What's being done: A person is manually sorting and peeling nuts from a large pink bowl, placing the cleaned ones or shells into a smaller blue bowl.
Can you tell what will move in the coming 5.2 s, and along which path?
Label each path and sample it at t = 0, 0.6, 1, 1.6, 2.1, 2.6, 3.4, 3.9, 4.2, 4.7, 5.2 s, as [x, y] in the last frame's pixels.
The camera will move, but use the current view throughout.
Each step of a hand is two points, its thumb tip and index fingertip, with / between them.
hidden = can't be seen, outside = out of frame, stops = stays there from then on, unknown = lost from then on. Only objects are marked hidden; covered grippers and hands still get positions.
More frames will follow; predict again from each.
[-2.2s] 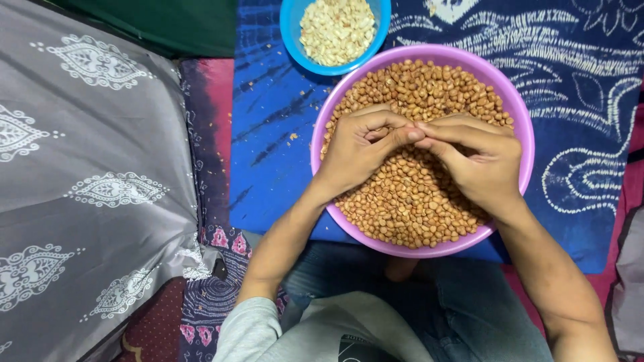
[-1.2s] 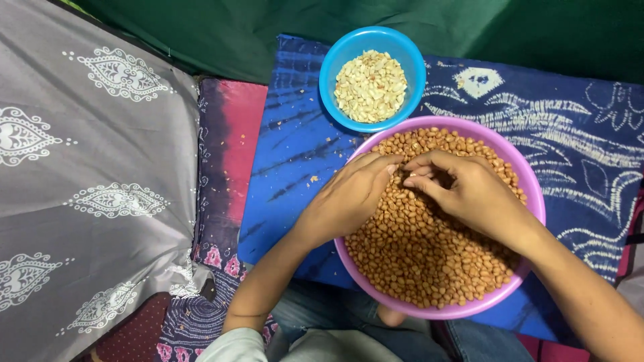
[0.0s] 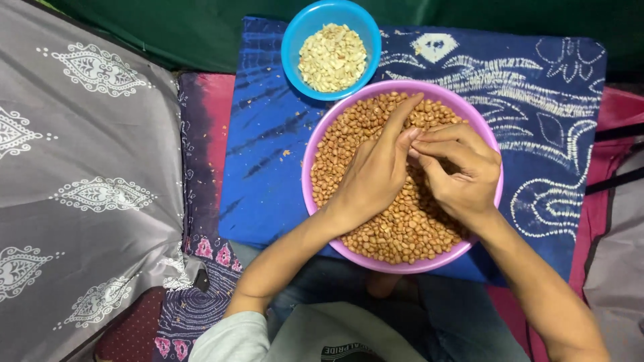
small peanut: [414, 142] [425, 132] [420, 138] [423, 138] [426, 137] [425, 143] [426, 144] [428, 139] [424, 143] [421, 149] [421, 149]
left hand: [410, 130]/[421, 94] [417, 137]/[438, 104] [415, 145]/[429, 104] [415, 142]/[421, 135] [411, 139]/[424, 134] [414, 141]/[424, 138] [414, 142]/[424, 140] [417, 144]/[427, 137] [412, 146]/[421, 143] stops
right hand: [416, 149]/[418, 148] [429, 129]/[430, 131] [424, 138]/[420, 134] [429, 136]/[428, 134] [434, 135]/[432, 135] [432, 138]/[433, 140] [433, 141]/[432, 143] [434, 139]/[435, 139] [436, 141]/[431, 140] [433, 147]/[430, 148] [427, 146]/[428, 148]

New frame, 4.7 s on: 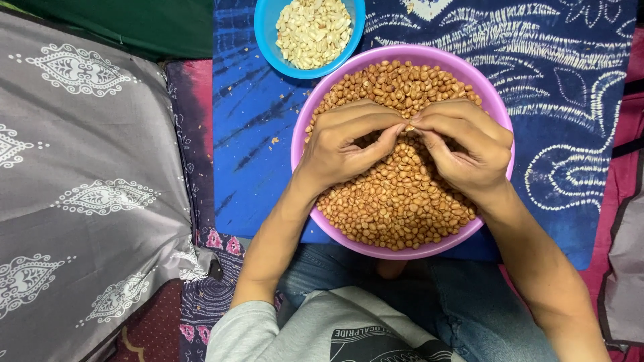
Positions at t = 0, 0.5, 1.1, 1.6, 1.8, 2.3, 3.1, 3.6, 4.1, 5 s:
left hand: [392, 126]/[405, 125] [394, 129]/[404, 124] [400, 133]/[407, 128] [402, 132]/[408, 128] [399, 131]/[406, 129] [398, 127]/[408, 121] [397, 127]/[404, 124] [398, 132]/[407, 131] [404, 140]/[412, 133] [398, 126]/[407, 124]
right hand: [423, 123]/[419, 125] [416, 123]/[416, 125] [417, 128]/[430, 121] [412, 131]/[428, 117] [412, 129]/[420, 126] [417, 124]/[424, 121] [419, 125]/[420, 124] [423, 124]/[418, 132] [421, 127]/[422, 135] [425, 124]/[431, 115]

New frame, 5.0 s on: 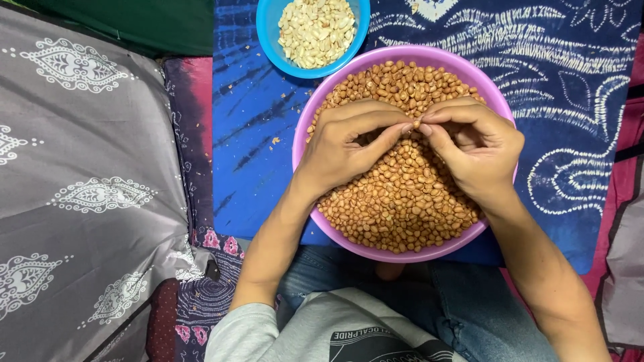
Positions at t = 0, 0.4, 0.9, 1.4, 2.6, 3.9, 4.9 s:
small peanut: [417, 124] [416, 120] [416, 116] [415, 122] [416, 114] [409, 137] [411, 138]
left hand: [400, 128]/[410, 126] [401, 122]/[410, 113] [404, 120]/[415, 108] [403, 127]/[413, 125] [405, 122]/[416, 110] [399, 140]/[406, 136] [401, 141]/[408, 136]
right hand: [427, 126]/[433, 117] [426, 120]/[425, 108] [420, 127]/[423, 107] [419, 132]/[424, 123] [423, 123]/[429, 102] [418, 138]/[426, 121] [415, 138]/[430, 120]

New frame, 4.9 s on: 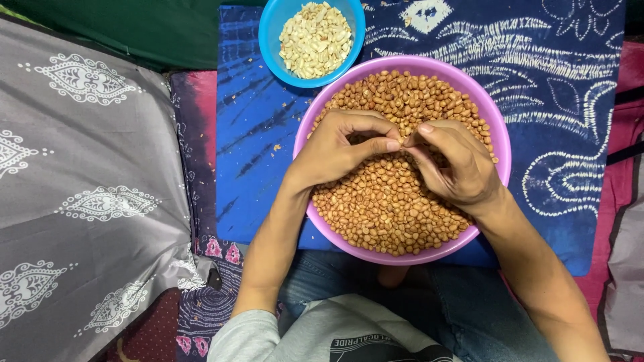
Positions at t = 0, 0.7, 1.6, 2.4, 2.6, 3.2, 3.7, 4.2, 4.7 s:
small peanut: [404, 143] [406, 140] [410, 135] [410, 129] [410, 133] [411, 134] [411, 128] stops
left hand: [394, 146]/[400, 141] [397, 145]/[402, 138] [400, 138]/[410, 130] [401, 137]/[407, 129] [400, 140]/[407, 139] [403, 137]/[412, 136] [400, 129]/[411, 130] [395, 126]/[409, 126] [405, 127]/[416, 126]
right hand: [408, 143]/[421, 125] [412, 141]/[423, 125] [416, 134]/[444, 115] [415, 135]/[450, 109] [416, 138]/[449, 111] [419, 135]/[436, 118] [411, 131]/[414, 124] stops

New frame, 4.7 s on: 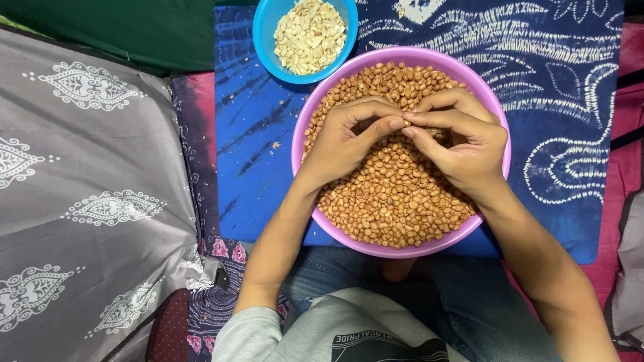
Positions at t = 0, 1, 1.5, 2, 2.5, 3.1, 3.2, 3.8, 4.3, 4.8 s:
right hand: [406, 131]/[411, 119] [410, 121]/[413, 121] [406, 128]/[410, 127] [406, 128]/[409, 126] [412, 125]/[414, 123] [416, 122]/[415, 124] [413, 123]/[411, 125] [416, 129]/[414, 130] [414, 125]/[413, 125] [406, 120]/[413, 114]

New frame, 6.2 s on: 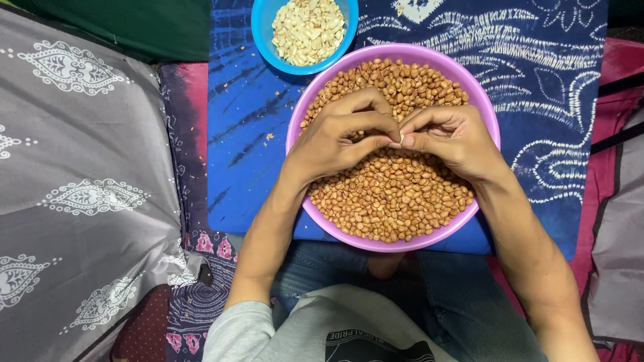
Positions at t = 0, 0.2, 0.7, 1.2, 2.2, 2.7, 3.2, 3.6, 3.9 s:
left hand: [392, 142]/[397, 136] [396, 142]/[401, 137] [402, 142]/[405, 135] [403, 145]/[405, 136] [403, 142]/[408, 134] [405, 142]/[406, 133] [405, 147]/[401, 129] [402, 142]/[395, 126] [402, 143]/[404, 125]
right hand: [405, 143]/[405, 136] [408, 144]/[406, 137] [413, 144]/[410, 138] [415, 146]/[413, 142] [413, 141]/[409, 128] [411, 143]/[408, 135] [414, 142]/[406, 139] [416, 138]/[403, 135] [418, 135]/[403, 136]

